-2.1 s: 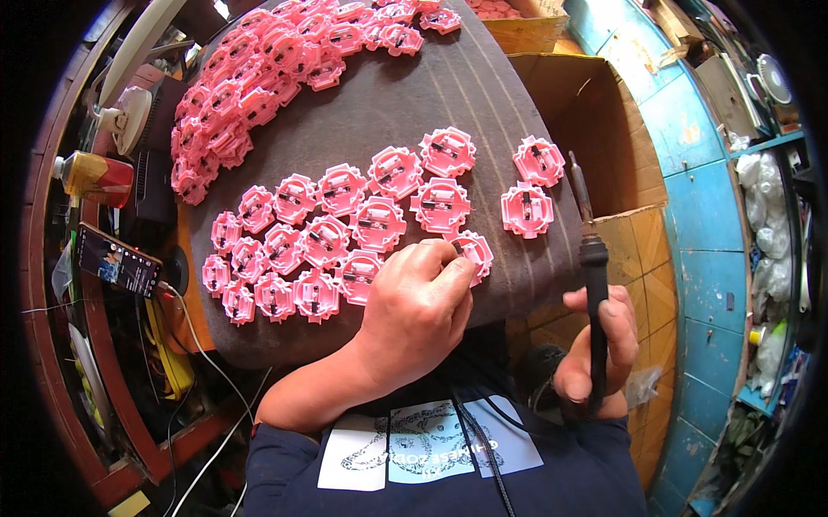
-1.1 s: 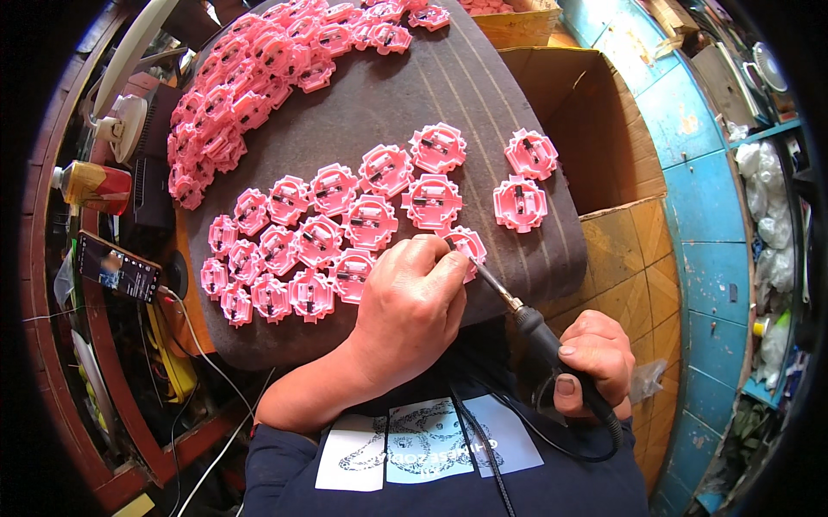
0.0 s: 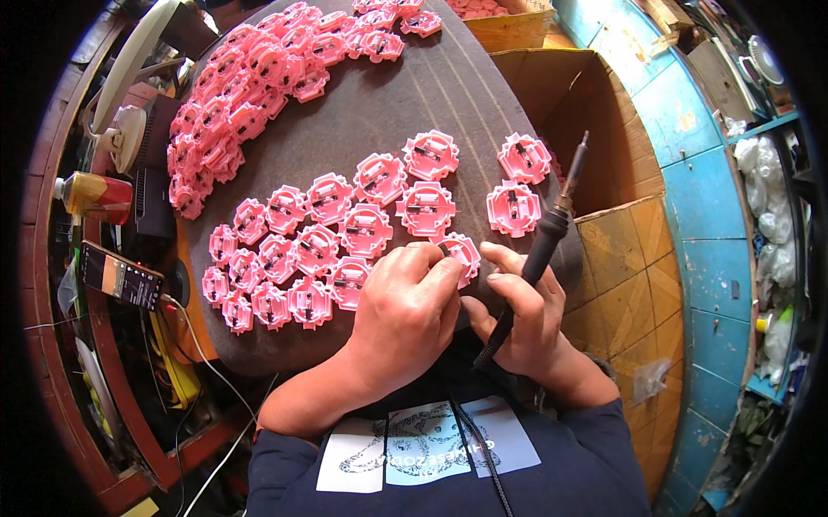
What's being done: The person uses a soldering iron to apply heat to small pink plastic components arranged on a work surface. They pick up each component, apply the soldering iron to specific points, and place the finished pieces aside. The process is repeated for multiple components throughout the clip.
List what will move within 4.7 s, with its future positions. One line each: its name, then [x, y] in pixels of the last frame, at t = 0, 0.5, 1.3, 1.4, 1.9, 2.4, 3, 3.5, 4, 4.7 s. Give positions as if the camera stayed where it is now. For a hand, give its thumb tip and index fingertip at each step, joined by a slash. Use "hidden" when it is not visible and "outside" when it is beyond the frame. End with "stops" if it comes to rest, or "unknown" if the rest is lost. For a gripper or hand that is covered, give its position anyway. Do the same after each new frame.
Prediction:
black soldering iron: [551, 230] [527, 210] [524, 206] [531, 206] [576, 177] [540, 204] [546, 204] [552, 254] [559, 247] [539, 326]
pink plastic component: [524, 159] [524, 159] [524, 159] [524, 159] [543, 136] hidden hidden hidden hidden hidden
pink plastic component: [512, 208] [512, 208] [512, 208] [512, 208] [543, 177] hidden hidden hidden hidden hidden
pink plastic component: [458, 257] [457, 257] [455, 258] [458, 257] [504, 218] [510, 205] stops
pink plastic component: [426, 208] [426, 208] [426, 208] [426, 208] [439, 207] [450, 239] [461, 246] stops
left hand: [450, 285]/[457, 268] [453, 289]/[459, 266] [454, 289]/[455, 270] [451, 282]/[449, 265] [438, 245]/[445, 223] [441, 288]/[456, 263] [464, 285]/[477, 259] [466, 280]/[467, 263] [462, 279]/[465, 266] [460, 280]/[462, 269]
right hand: [468, 297]/[496, 275] [462, 286]/[474, 250] [463, 282]/[473, 249] [459, 284]/[477, 250] [502, 245]/[525, 206] [475, 272]/[480, 254] [483, 276]/[493, 258] [474, 304]/[480, 298] [476, 311]/[497, 297] [546, 374]/[557, 347]

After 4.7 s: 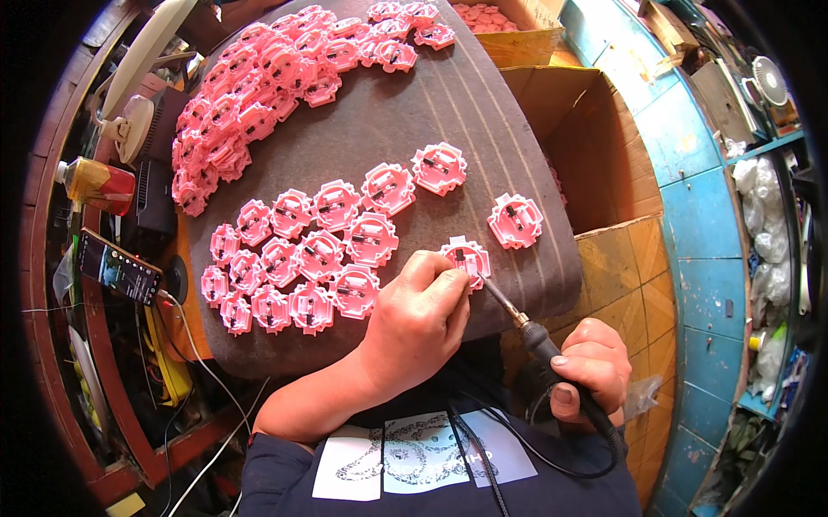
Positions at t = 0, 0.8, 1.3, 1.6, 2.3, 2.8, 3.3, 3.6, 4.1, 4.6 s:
black soldering iron: [538, 340] [530, 342] [527, 341] [539, 308] [563, 228] [526, 155] [459, 107] [549, 85] [613, 217] [539, 231]
pink plastic component: [464, 262] [463, 262] [465, 262] [464, 261] [466, 262] [466, 262] [466, 262] [466, 262] [489, 210] [483, 211]
pink plastic component: [439, 168] [439, 168] [439, 168] [439, 168] [439, 168] [439, 168] [440, 169] [484, 151] [519, 256] [471, 262]
left hand: [461, 293]/[464, 282] [460, 292]/[465, 283] [461, 292]/[465, 282] [462, 292]/[466, 283] [461, 293]/[465, 283] [462, 292]/[467, 281] [464, 290]/[469, 278] [466, 291]/[470, 279] [478, 256]/[484, 234] [471, 305]/[481, 282]

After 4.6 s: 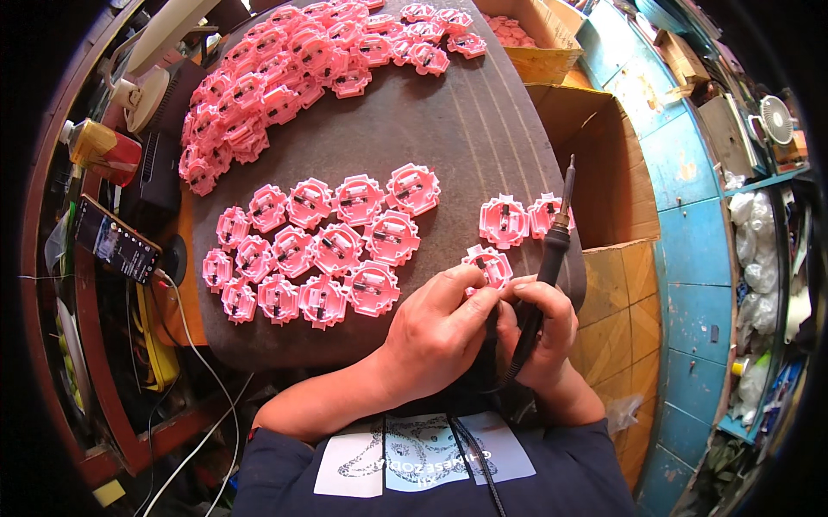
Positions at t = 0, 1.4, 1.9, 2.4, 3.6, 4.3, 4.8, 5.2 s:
black soldering iron: [555, 246] [587, 277] [558, 340] [550, 342] [582, 249] [571, 243] [571, 239] [601, 232]
pink plastic component: [503, 221] [503, 221] [503, 221] [503, 221] [503, 221] [503, 221] [503, 221] [507, 194]
pink plastic component: [489, 269] [489, 273] [487, 272] [490, 271] [490, 271] [490, 272] [486, 268] [510, 243]
pink plastic component: [413, 189] [413, 189] [413, 189] [413, 189] [413, 189] [413, 189] [417, 186] [479, 253]
left hand: [482, 310]/[497, 288] [482, 296]/[490, 282] [479, 293]/[487, 284] [480, 293]/[488, 285] [479, 294]/[489, 283] [487, 296]/[491, 281] [424, 215]/[418, 203] [467, 290]/[476, 278]
right hand: [500, 304]/[517, 288] [523, 348]/[550, 316] [566, 394]/[577, 354] [558, 389]/[566, 358] [492, 305]/[526, 275] [477, 300]/[513, 267] [474, 293]/[514, 263] [506, 276]/[542, 248]

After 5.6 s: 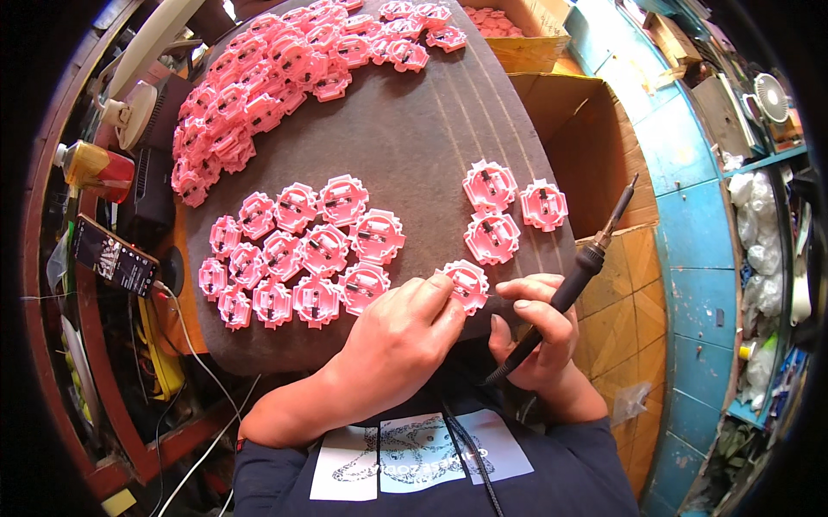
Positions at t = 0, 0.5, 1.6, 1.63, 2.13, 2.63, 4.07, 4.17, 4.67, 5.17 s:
black soldering iron: [587, 262] [563, 260] [561, 282] [561, 283] [613, 290] [542, 343] [528, 355] [528, 355] [567, 305] [581, 268]
left hand: [445, 327]/[454, 305] [449, 329]/[464, 300] [462, 311]/[465, 295] stops
right hand: [496, 310]/[517, 301] [481, 308]/[498, 302] [470, 326]/[486, 317] [469, 326]/[486, 316] [543, 416]/[608, 337] [558, 417]/[564, 370] [545, 411]/[549, 379] [546, 411]/[551, 378] [561, 384]/[583, 349] [532, 343]/[547, 330]

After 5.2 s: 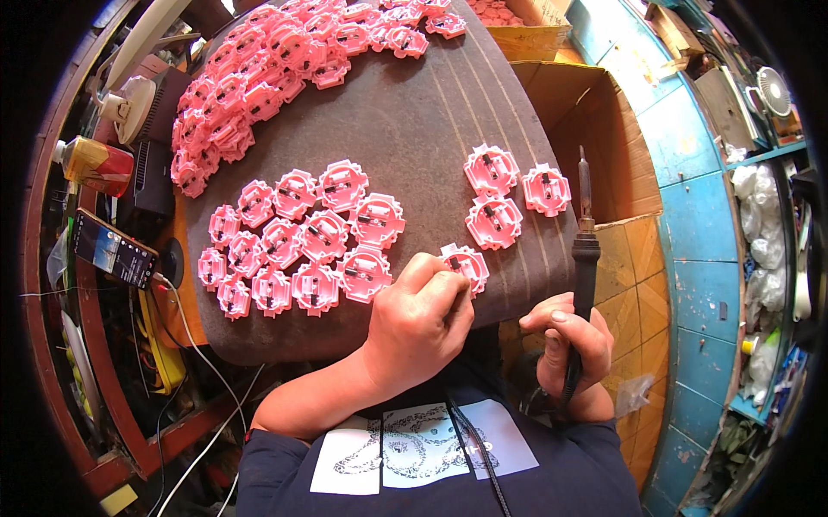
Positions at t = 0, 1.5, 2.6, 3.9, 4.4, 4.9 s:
black soldering iron: [586, 253] [575, 249] [522, 252] [525, 245] [520, 238] [533, 300]
pink plastic component: [463, 269] [462, 271] [451, 242] stops
pink plastic component: [364, 273] [364, 273] [415, 284] [413, 281] [413, 282] [419, 282]
left hand: [464, 292]/[461, 288] [462, 310]/[465, 290] [421, 323]/[429, 297] [429, 311]/[430, 295] [425, 307]/[426, 291] [423, 303]/[423, 295]
right hand: [537, 330]/[552, 316] [465, 312]/[504, 298] [442, 312]/[457, 317] [440, 309]/[451, 312] [439, 311]/[451, 305] [523, 406]/[556, 340]

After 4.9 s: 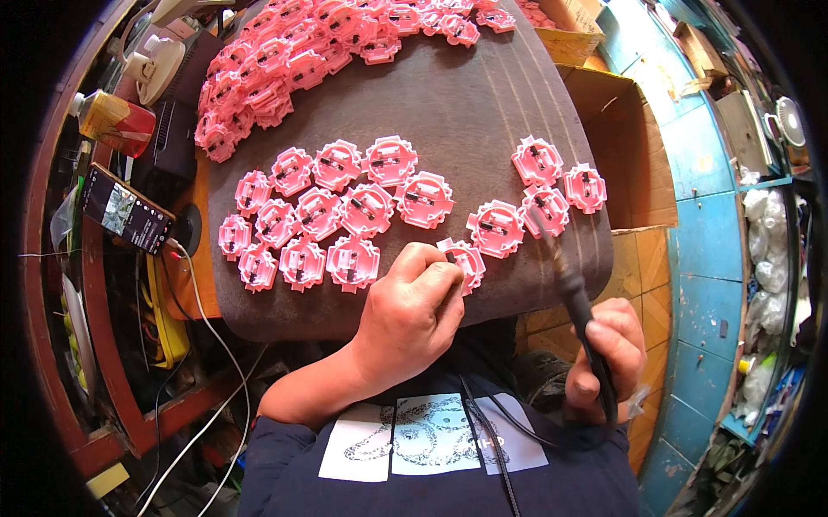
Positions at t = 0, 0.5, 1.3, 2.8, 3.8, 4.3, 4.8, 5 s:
black soldering iron: [573, 290] [537, 337] [527, 332] [540, 325] [550, 233] [522, 211] [525, 210] [530, 207]
left hand: [457, 288]/[460, 279] [452, 282]/[455, 277] [454, 283]/[455, 276] [452, 283]/[456, 276] [457, 285]/[457, 276] [457, 284]/[460, 272] [452, 286]/[454, 265] [435, 249]/[437, 226]
right hand: [558, 393]/[592, 329] [550, 391]/[563, 360] [540, 374]/[551, 357] [546, 384]/[564, 355] [464, 302]/[491, 283] [454, 296]/[466, 257] [453, 293]/[468, 260] [456, 287]/[476, 256]

